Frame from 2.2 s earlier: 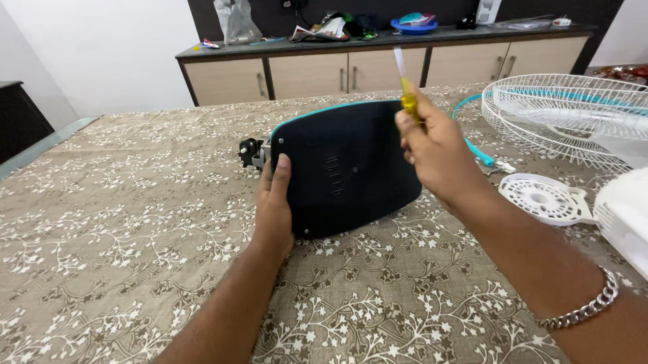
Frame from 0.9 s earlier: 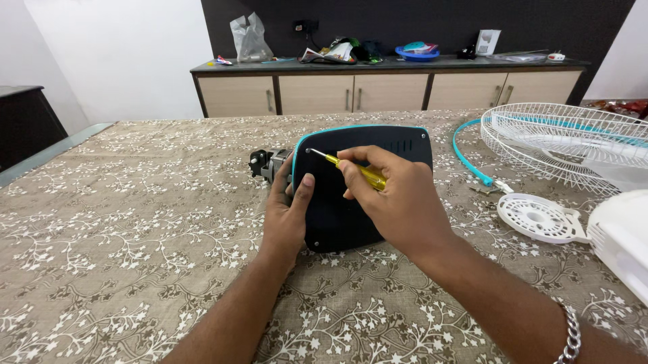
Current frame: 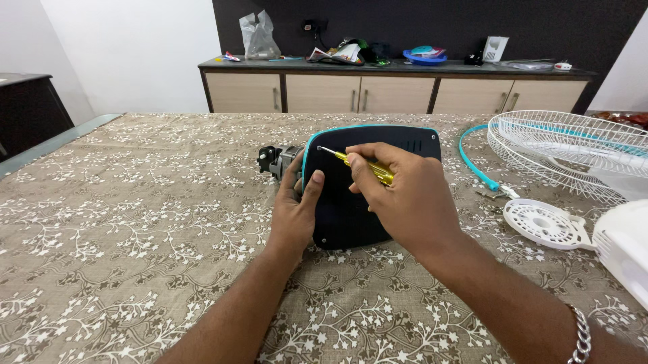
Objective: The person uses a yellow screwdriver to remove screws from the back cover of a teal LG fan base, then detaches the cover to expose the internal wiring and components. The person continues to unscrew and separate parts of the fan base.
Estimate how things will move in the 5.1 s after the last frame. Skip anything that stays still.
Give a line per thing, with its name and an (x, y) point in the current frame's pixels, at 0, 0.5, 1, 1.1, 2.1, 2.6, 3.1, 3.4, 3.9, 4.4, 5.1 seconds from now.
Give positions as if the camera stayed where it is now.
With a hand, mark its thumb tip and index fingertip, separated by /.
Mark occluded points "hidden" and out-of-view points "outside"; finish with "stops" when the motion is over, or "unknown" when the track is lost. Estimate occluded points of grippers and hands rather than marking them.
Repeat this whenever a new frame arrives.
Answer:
yellow screwdriver: (362, 166) (362, 165) (352, 159) (349, 161) (334, 158) (319, 152) (322, 153) (321, 154) stops
left hand: (318, 174)/(309, 152) (319, 175)/(308, 151) (316, 167)/(301, 140) (318, 167)/(303, 139) (313, 151)/(317, 141) (311, 152)/(314, 142) (310, 153)/(312, 145) (305, 155)/(311, 144) (312, 154)/(305, 130) (309, 150)/(311, 143) (309, 150)/(310, 145)
right hand: (351, 156)/(347, 150) (349, 157)/(346, 154) (336, 158)/(362, 156) (335, 161)/(361, 155) (320, 169)/(318, 148) (333, 168)/(311, 131) (343, 175)/(326, 165) (327, 174)/(306, 152) (333, 168)/(313, 145) (326, 171)/(312, 147) (322, 176)/(312, 146)

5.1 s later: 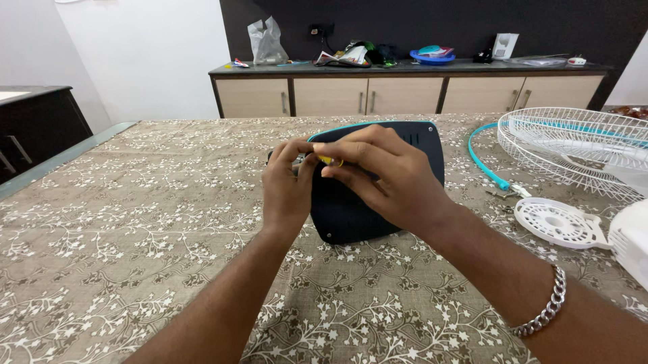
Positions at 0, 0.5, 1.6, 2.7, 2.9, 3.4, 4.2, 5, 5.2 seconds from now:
yellow screwdriver: (328, 160) (331, 165) (320, 155) (329, 163) (325, 158) (330, 154) (324, 158) (358, 157) (376, 164)
left hand: (316, 152)/(316, 147) (316, 153)/(315, 144) (321, 175)/(299, 137) (320, 175)/(296, 137) (319, 175)/(296, 136) (324, 174)/(300, 137) (310, 161)/(308, 145) (317, 145)/(310, 143) (321, 148)/(321, 135)
right hand: (328, 177)/(318, 147) (327, 176)/(318, 154) (324, 162)/(318, 139) (317, 166)/(313, 149) (316, 170)/(313, 135) (323, 161)/(320, 143) (324, 168)/(313, 146) (342, 157)/(347, 144) (359, 166)/(369, 162)

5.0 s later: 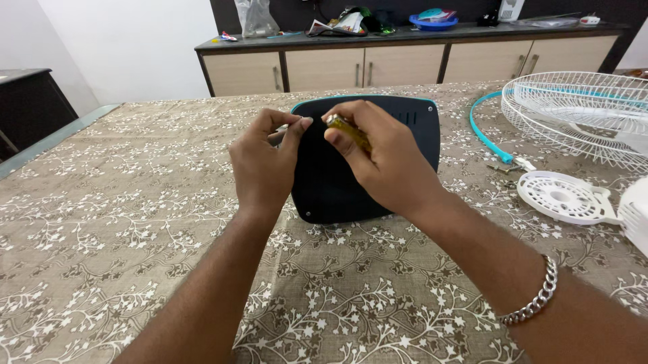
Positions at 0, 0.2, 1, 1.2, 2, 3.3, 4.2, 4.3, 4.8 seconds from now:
teal fan base with black cover: (364, 159) (367, 159) (368, 159) (369, 161) (355, 161) (346, 161) (358, 160) stops
yellow screwdriver: (347, 131) (368, 140) (437, 149) (440, 150) (431, 158) (418, 170) (432, 162) stops
left hand: (304, 120)/(297, 118) (308, 123)/(308, 109) (322, 128)/(309, 107) (311, 124)/(315, 113) (304, 119)/(285, 110) (285, 114)/(266, 119) (290, 123)/(286, 120) (287, 124)/(282, 123) (282, 118)/(271, 128)
right hand: (329, 133)/(336, 118) (350, 142)/(362, 137) (415, 145)/(434, 151) (417, 146)/(434, 154) (408, 155)/(423, 160) (397, 166)/(411, 164) (411, 150)/(414, 155) (412, 148)/(423, 156) (407, 149)/(424, 149)

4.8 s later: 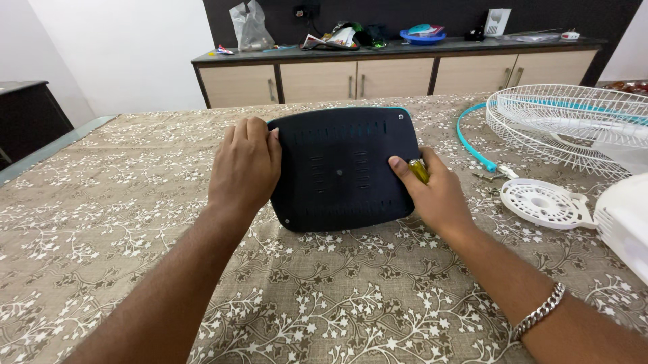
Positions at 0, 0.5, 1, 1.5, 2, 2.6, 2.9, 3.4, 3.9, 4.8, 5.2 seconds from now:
teal fan base with black cover: (342, 169) (344, 170) (351, 174) (341, 171) (357, 173) (349, 173) (356, 170) (350, 121) (355, 124) (347, 131) (348, 133)
yellow screwdriver: (419, 171) (420, 172) (430, 165) (420, 149) (504, 121) (536, 159) (532, 117) (401, 167) (367, 215) stops
small silver screw: (287, 220) (287, 220) (287, 220) (287, 220) (287, 220) (287, 220) (287, 220) (287, 220) (287, 220) (287, 220) (336, 195)
left hand: (273, 131)/(263, 140) (272, 123)/(264, 155) (326, 132)/(320, 141) (379, 159)/(379, 148) (323, 142)/(285, 114) (305, 173)/(293, 159) (312, 176)/(303, 162) (313, 158)/(320, 151) (320, 167)/(317, 150) (319, 172)/(308, 154) (321, 173)/(305, 156)
right hand: (393, 159)/(411, 158) (394, 162)/(411, 164) (406, 151)/(430, 136) (389, 146)/(378, 156) (478, 131)/(467, 140) (526, 175)/(541, 176) (519, 126)/(517, 142) (383, 159)/(395, 154) (345, 215)/(357, 211) (348, 215)/(354, 212) (350, 210)/(354, 210)

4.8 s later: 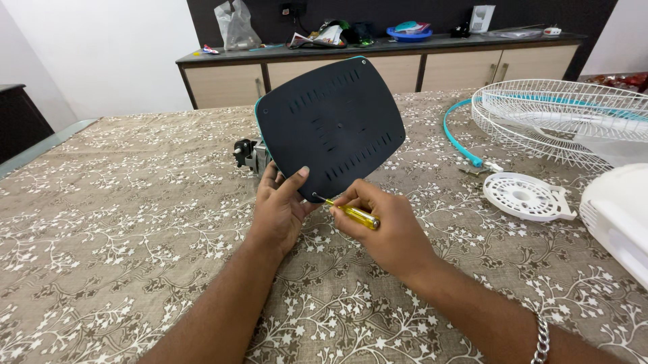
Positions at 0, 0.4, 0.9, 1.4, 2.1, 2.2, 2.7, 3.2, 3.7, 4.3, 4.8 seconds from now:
teal fan base with black cover: (330, 128) (332, 130) (332, 142) (336, 146) stops
yellow screwdriver: (351, 211) (354, 210) (337, 208) (345, 211) (347, 205) (342, 204) (345, 207) (350, 205) (353, 198) (355, 209) (351, 213)
left hand: (302, 171)/(292, 153) (305, 172)/(290, 155) (311, 176)/(296, 159) (316, 180)/(299, 162) (312, 179)/(297, 162) (312, 179)/(297, 163) (312, 180)/(297, 163) (311, 179)/(297, 163) (313, 181)/(298, 163) stops
right hand: (333, 214)/(338, 210) (334, 209)/(338, 208) (347, 206)/(347, 224) (352, 206)/(341, 224) (337, 212)/(335, 203) (342, 211)/(335, 193) (342, 208)/(352, 209) (344, 204)/(361, 202) (348, 207)/(348, 189) (352, 219)/(353, 204) (359, 213)/(362, 220)

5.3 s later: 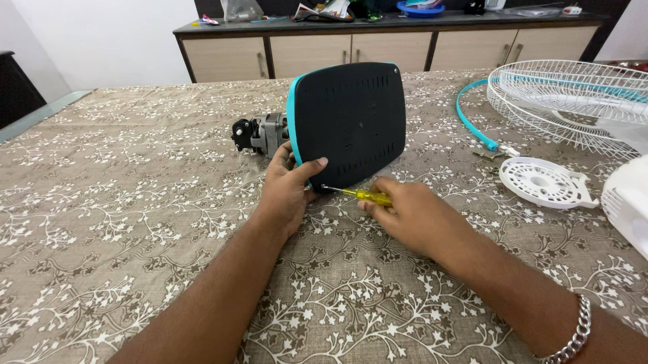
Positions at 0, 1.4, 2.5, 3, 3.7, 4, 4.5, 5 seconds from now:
teal fan base with black cover: (344, 125) (346, 133) (348, 129) (344, 133) (319, 137) (324, 135) stops
yellow screwdriver: (364, 195) (344, 176) (387, 143) (435, 143) (410, 148) (436, 134) (457, 143) (527, 115)
small silver screw: (323, 186) (302, 187) hidden hidden hidden hidden hidden hidden
left hand: (322, 161)/(307, 142) (310, 203)/(294, 172) (305, 188)/(294, 184) (298, 187)/(290, 187) (273, 181)/(266, 177) (320, 173)/(315, 169) (416, 152)/(410, 143) (346, 133)/(344, 126)
right hand: (363, 208)/(375, 204) (344, 183)/(345, 173) (381, 149)/(395, 152) (404, 149)/(420, 159) (373, 168)/(393, 163) (412, 120)/(419, 152) (416, 154)/(403, 156) (507, 132)/(521, 133)

